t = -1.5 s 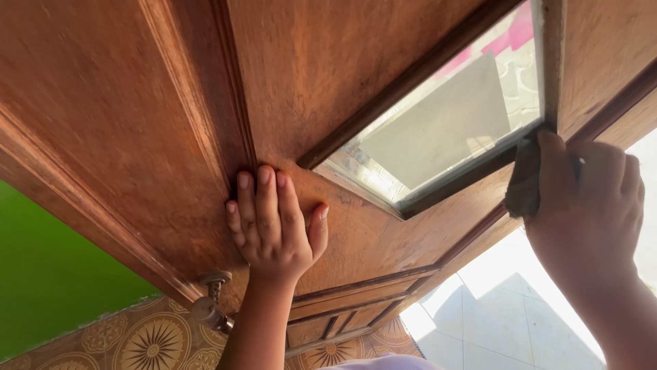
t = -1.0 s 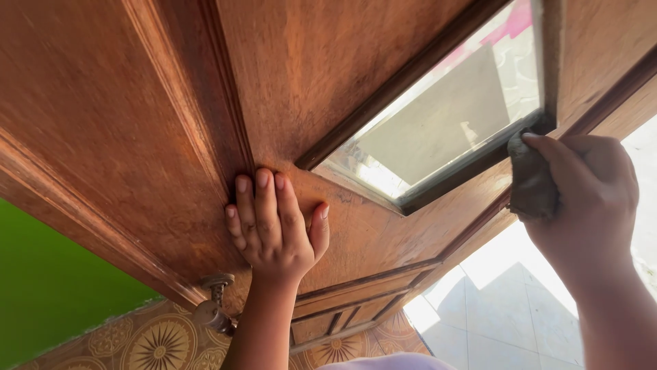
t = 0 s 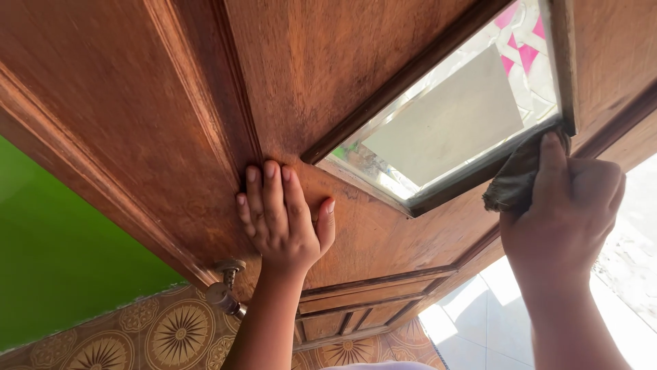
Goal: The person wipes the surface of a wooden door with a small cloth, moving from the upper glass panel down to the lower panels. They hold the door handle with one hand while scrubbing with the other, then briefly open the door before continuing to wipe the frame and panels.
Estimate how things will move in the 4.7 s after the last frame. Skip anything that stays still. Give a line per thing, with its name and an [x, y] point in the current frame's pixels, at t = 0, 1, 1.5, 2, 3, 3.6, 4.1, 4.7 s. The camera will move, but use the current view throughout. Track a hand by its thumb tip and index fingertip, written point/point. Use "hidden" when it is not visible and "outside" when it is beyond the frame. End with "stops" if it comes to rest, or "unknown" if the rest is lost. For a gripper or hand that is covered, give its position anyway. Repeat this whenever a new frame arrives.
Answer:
small gray-brown cloth: [516, 177] [409, 231] [492, 219] [429, 250] [406, 260] [530, 119] [540, 70] [524, 111]
right hand: [523, 176]/[556, 147] [421, 243]/[427, 204] [480, 217]/[485, 192] [416, 230]/[426, 217] [429, 262]/[422, 237] [568, 114]/[570, 63] [556, 50]/[563, 15] [540, 71]/[569, 50]

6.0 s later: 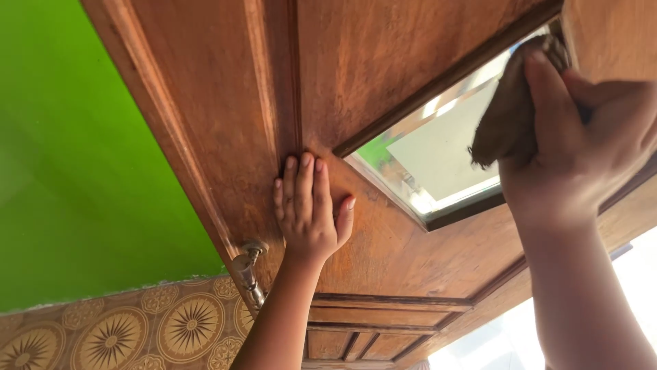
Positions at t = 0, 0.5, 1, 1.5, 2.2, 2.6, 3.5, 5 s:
small gray-brown cloth: [510, 108] [543, 181] [533, 174] [499, 160] [416, 164] [349, 185] [514, 208] [366, 251]
wooden door with diamond glass pane: [390, 231] [390, 231] [390, 231] [390, 231] [390, 231] [390, 231] [390, 231] [369, 233]
left hand: [346, 197]/[317, 161] [346, 196]/[315, 162] [346, 198]/[316, 163] [346, 196]/[317, 161] [341, 197]/[315, 161] [338, 201]/[316, 161] [342, 196]/[310, 162] [256, 271]/[238, 261]
right hand: [522, 102]/[539, 70] [540, 193]/[543, 176] [537, 152]/[547, 152] [493, 161]/[510, 142] [424, 151]/[428, 141] [373, 178]/[364, 151] [520, 202]/[528, 189] [357, 261]/[368, 241]

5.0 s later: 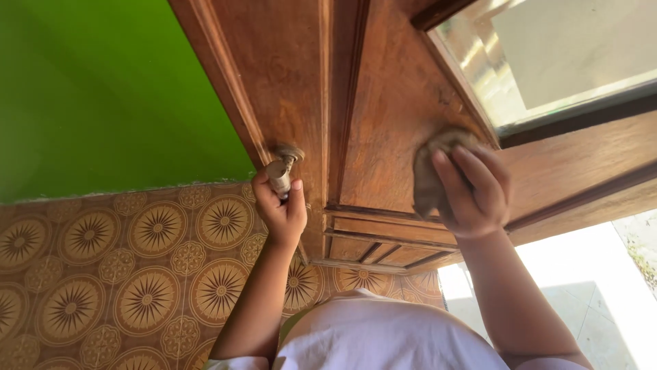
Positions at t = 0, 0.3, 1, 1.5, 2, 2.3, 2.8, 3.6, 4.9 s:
small gray-brown cloth: [434, 170] [390, 199] [373, 199] [364, 122] [345, 219] [362, 242] [552, 226] [538, 220] outside
wooden door with diamond glass pane: [426, 149] [422, 146] [424, 151] [425, 151] [426, 155] [424, 156] [437, 156] [443, 152] [440, 162]
left hand: [297, 181]/[278, 169] [299, 185]/[294, 193] [302, 188]/[294, 205] [301, 187]/[292, 204] [302, 188]/[296, 201] [302, 186]/[299, 199] [306, 188]/[306, 197] [305, 183]/[302, 196] [311, 179]/[305, 194]
right hand: [421, 180]/[440, 158] [381, 217]/[375, 207] [358, 213]/[353, 203] [343, 137]/[346, 120] [347, 229]/[336, 217] [373, 244]/[359, 226] [587, 252]/[561, 230] [545, 247]/[539, 230] outside

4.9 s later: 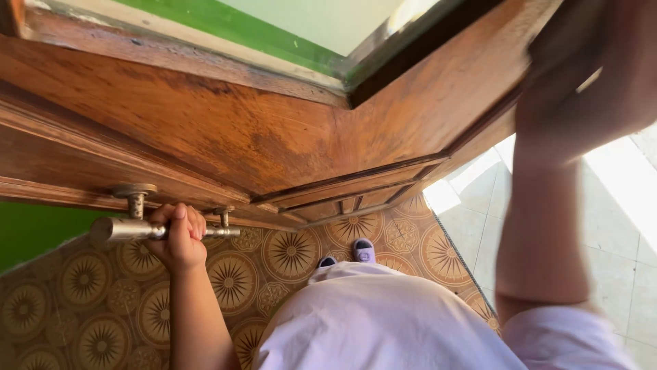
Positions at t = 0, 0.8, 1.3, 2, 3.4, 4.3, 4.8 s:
small gray-brown cloth: [570, 41] [417, 185] [408, 167] [572, 88] [483, 167] [483, 154] [521, 139]
wooden door with diamond glass pane: [323, 128] [323, 131] [317, 118] [316, 132] [310, 128] stops
left hand: [181, 208]/[182, 227] [182, 215]/[183, 228] [177, 219]/[188, 231] [177, 214]/[180, 226] [622, 168]/outside [455, 180]/[471, 143] [360, 187]/[359, 164]
right hand: [549, 80]/[555, 41] [428, 202]/[416, 181] [403, 185]/[397, 176] [571, 105]/[567, 99] [499, 174]/[495, 157] [491, 167]/[489, 151] [521, 145]/[527, 136]

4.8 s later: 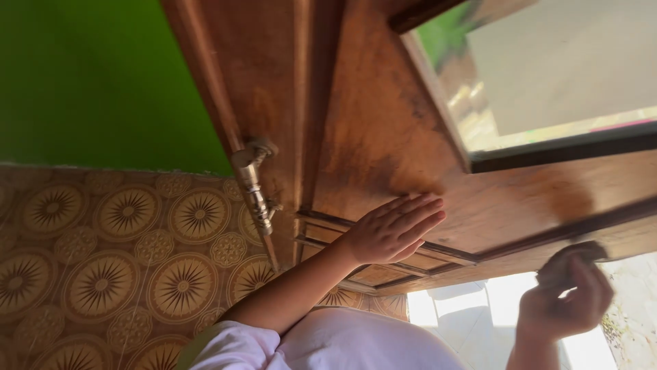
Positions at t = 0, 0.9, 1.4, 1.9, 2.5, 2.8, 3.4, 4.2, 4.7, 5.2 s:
small gray-brown cloth: [568, 263] [305, 172] hidden hidden hidden [246, 250] [293, 172] [326, 192] [349, 207] [363, 221]
wooden door with diamond glass pane: [406, 170] [288, 167] [278, 181] [290, 241] [318, 251] [331, 260] [342, 274] stops
left hand: [425, 236]/[445, 214] [207, 165]/[224, 136] [206, 169]/[221, 145] [234, 201]/[254, 187] [249, 199]/[265, 191] [248, 182]/[263, 186] [295, 163]/[300, 166] [331, 185]/[331, 189] [353, 201]/[353, 207] [359, 225]/[356, 230]
right hand: [565, 269]/[574, 263] [310, 190]/[306, 170] unknown

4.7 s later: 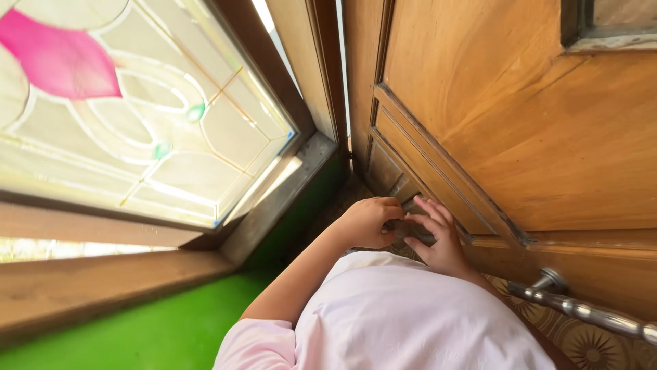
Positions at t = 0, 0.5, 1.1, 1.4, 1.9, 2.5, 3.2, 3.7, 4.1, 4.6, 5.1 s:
small gray-brown cloth: [404, 229] [376, 193] [353, 139] [341, 121] [371, 97] [375, 105] [367, 92] [368, 100] [370, 103] [376, 99] [389, 118]
left hand: [390, 234]/[401, 222] [378, 194]/[388, 191] [352, 135]/[343, 139] [342, 102]/[339, 98] [370, 79]/[368, 79] [377, 85]/[376, 93] [369, 81]/[371, 72] [369, 78]/[366, 78] [368, 79]/[364, 81] [375, 79]/[369, 83] [390, 94]/[385, 100]
right hand: [408, 238]/[411, 210] [379, 216]/[379, 214] [384, 205]/[385, 192] [398, 181]/[398, 174] [403, 175]/[404, 169] [397, 173]/[398, 167] [392, 183]/[393, 177] [391, 181]/[392, 175] [389, 183]/[390, 177] [381, 182]/[381, 177] [384, 191]/[384, 184]

